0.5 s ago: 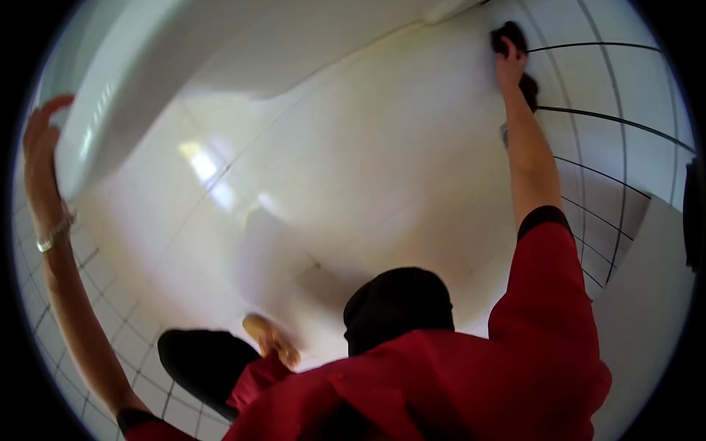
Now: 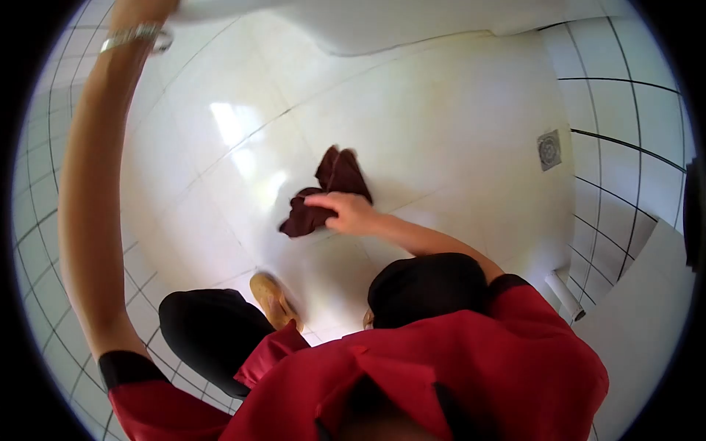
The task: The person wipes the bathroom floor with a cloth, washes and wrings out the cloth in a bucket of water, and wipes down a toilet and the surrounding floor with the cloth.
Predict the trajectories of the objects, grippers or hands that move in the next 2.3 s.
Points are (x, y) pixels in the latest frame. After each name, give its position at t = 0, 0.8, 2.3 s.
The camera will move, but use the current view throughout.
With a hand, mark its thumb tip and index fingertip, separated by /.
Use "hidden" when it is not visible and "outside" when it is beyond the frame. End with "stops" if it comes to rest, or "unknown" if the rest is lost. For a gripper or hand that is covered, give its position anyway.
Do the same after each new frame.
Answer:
dark brown cloth: (329, 191) (358, 168) (341, 166)
left hand: outside (299, 173)/(306, 162) (252, 125)/(253, 119)
right hand: (327, 214)/(311, 205) (415, 165)/(422, 148) (443, 126)/(439, 117)

